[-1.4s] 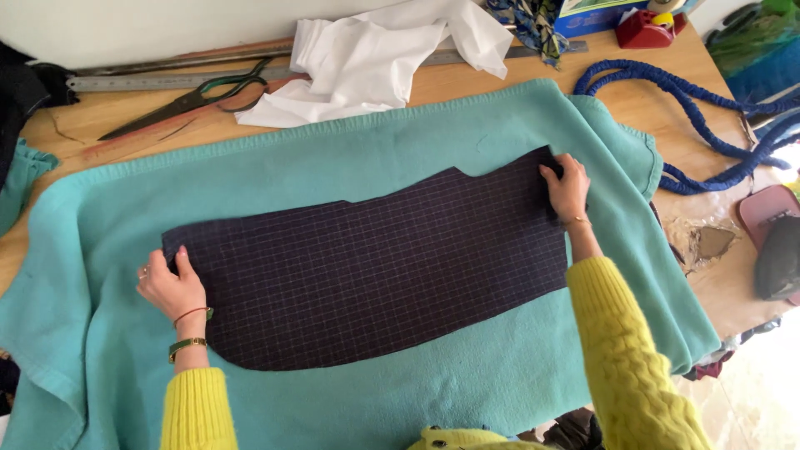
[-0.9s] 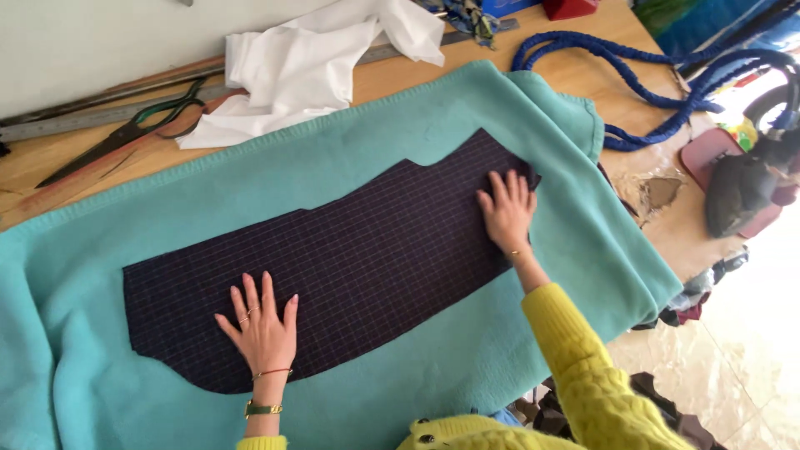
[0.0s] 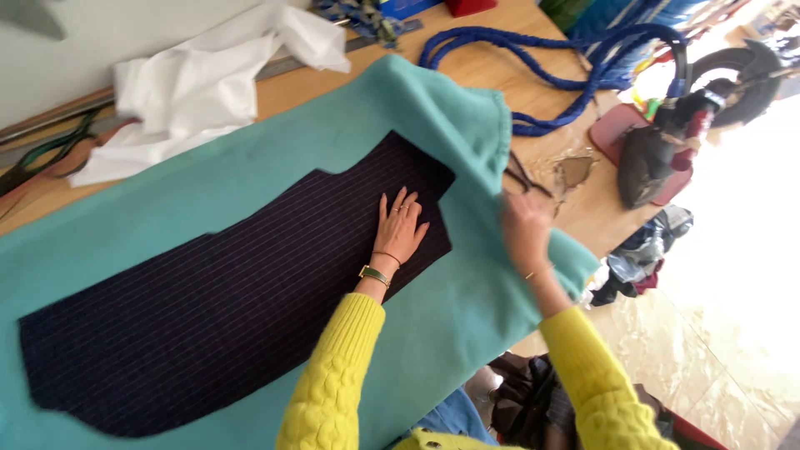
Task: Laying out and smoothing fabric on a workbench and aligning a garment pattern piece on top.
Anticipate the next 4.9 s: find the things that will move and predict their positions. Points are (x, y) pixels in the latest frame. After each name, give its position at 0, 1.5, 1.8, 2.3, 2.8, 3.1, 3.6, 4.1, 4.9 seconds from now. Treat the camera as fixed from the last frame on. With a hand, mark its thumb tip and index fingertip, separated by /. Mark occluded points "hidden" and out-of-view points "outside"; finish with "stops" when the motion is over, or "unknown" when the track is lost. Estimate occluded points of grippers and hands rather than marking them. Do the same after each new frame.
navy plaid fabric pattern piece: (248, 300) (248, 300) (248, 300) (248, 300) (248, 300) (248, 300) (248, 300) (269, 290) (175, 340)
teal fleece cloth: (375, 356) (296, 385) (273, 416) stops
left hand: (429, 225)/(418, 210) (444, 279)/(430, 239) (434, 282)/(419, 245) (425, 289)/(411, 252) (421, 292)/(416, 259) (370, 328)/(358, 294) (224, 409)/(204, 383) (96, 415)/(82, 433) (31, 400)/(99, 368)
right hand: (505, 212)/(505, 198) (430, 202)/(427, 171) (433, 209)/(432, 180) (423, 277)/(421, 242) (440, 282)/(440, 250) (478, 291)/(483, 263) (436, 278)/(445, 250) (430, 218)/(446, 208) outside/(69, 413)

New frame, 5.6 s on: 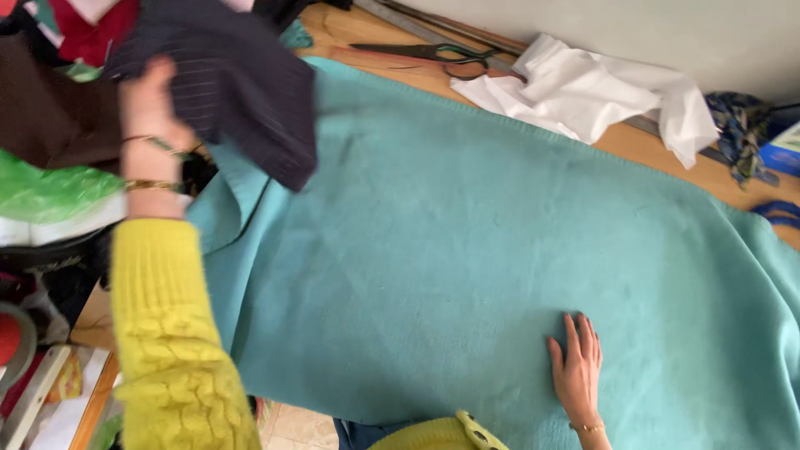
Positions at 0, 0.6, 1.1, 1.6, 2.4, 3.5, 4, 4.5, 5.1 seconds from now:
navy plaid fabric pattern piece: (231, 81) (240, 107) stops
teal fleece cloth: (481, 269) (481, 269) (481, 269) (454, 306) (466, 294) (428, 245) (437, 257) (421, 287) (404, 277)
left hand: (179, 69)/(182, 65) (309, 258)/(295, 226) (280, 371)/(248, 354) (231, 373)/(200, 388) (210, 422)/(196, 432) (478, 387)/(470, 353) (487, 392)/(478, 361) (461, 371)/(443, 343) (424, 286)/(448, 268)
right hand: (551, 342)/(566, 317) outside outside outside outside/(465, 445) outside outside (461, 446)/(482, 410) outside

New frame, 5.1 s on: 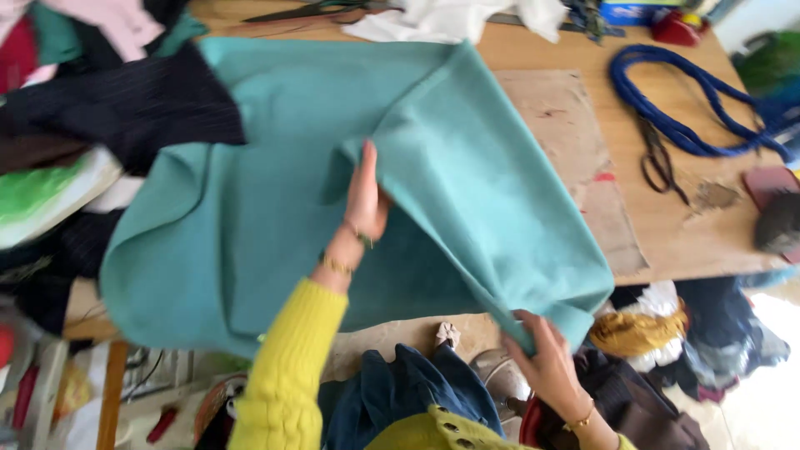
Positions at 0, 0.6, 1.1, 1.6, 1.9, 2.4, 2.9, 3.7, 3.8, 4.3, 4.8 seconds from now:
navy plaid fabric pattern piece: (144, 106) (144, 106) (144, 106) (144, 106) (129, 114) (129, 119) (123, 122) (80, 120) stops
teal fleece cloth: (362, 200) (343, 195) (355, 187) (360, 203) (362, 212) (361, 206) (357, 202) (397, 158) (418, 170) (443, 240) (409, 240)
left hand: (366, 146)/(383, 138) (203, 124)/(190, 114) (248, 186)/(230, 185) (170, 137)/(172, 114) (160, 138)/(154, 135) (181, 142)/(179, 143) (152, 138)/(149, 142) (234, 156)/(220, 170) (235, 154)/(223, 156) (294, 225)/(282, 187) (243, 145)/(262, 170)
right hand: (503, 336)/(512, 313) (214, 292)/(213, 259) (313, 198)/(302, 180) (434, 67)/(451, 51) (433, 65)/(442, 59) (427, 45)/(430, 53) (430, 31)/(426, 38) unknown

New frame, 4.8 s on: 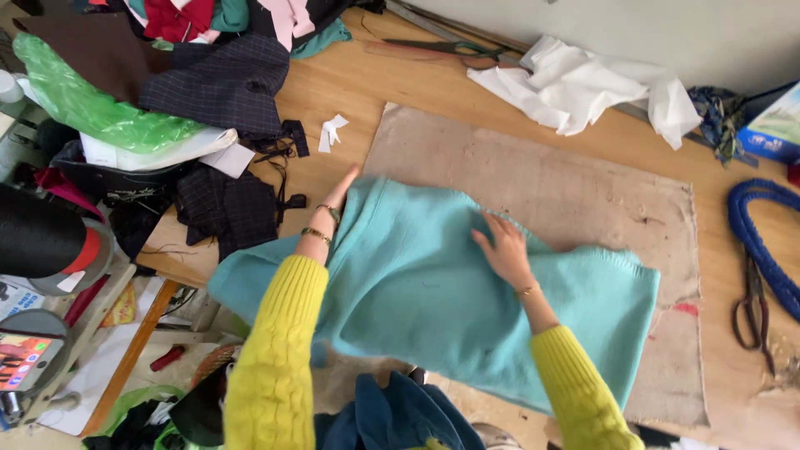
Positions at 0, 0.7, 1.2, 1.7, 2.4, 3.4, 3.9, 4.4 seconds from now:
teal fleece cloth: (456, 288) (446, 272) (458, 281) (456, 342) outside (379, 433) outside outside
left hand: (347, 153)/(351, 176) (388, 126)/(384, 137) (405, 144)/(420, 131) (321, 212)/(328, 200) outside unknown
right hand: (474, 232)/(481, 210) (417, 164)/(429, 144) (417, 149)/(426, 147) (519, 347)/(548, 324) outside outside outside outside

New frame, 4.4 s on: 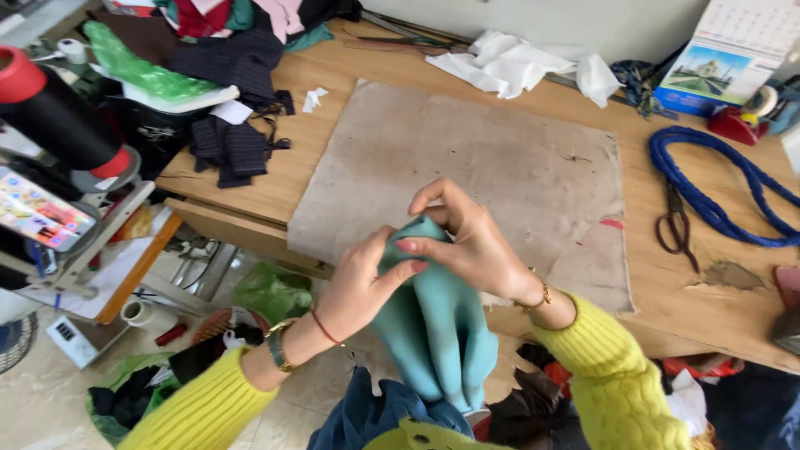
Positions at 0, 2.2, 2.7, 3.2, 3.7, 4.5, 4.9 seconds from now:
teal fleece cloth: (431, 319) hidden hidden (486, 164) (484, 177) (479, 181) (479, 181)

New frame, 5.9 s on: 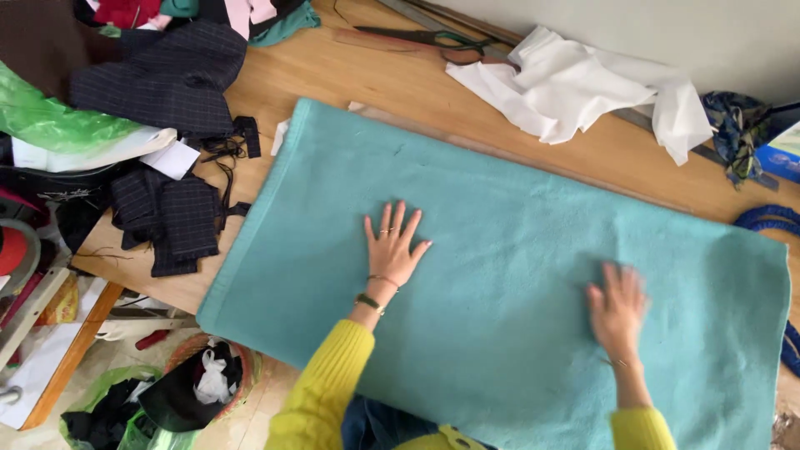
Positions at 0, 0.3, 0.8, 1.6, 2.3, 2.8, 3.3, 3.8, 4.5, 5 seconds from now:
left hand: (420, 239)/(405, 208) (403, 206)/(389, 178) (380, 177)/(361, 152) (464, 290)/(457, 250) (386, 239)/(367, 207) (317, 223)/(297, 198) (173, 180)/(167, 174) (148, 122)/(147, 139) (186, 115)/(174, 130) (123, 100)/(93, 66)
right hand: (598, 291)/(618, 269) (617, 257)/(635, 238) (680, 249)/(698, 233) (599, 349)/(631, 330) (622, 320)/(661, 318) (640, 315)/(667, 311) (523, 295)/(547, 279) (519, 291)/(540, 277) stops

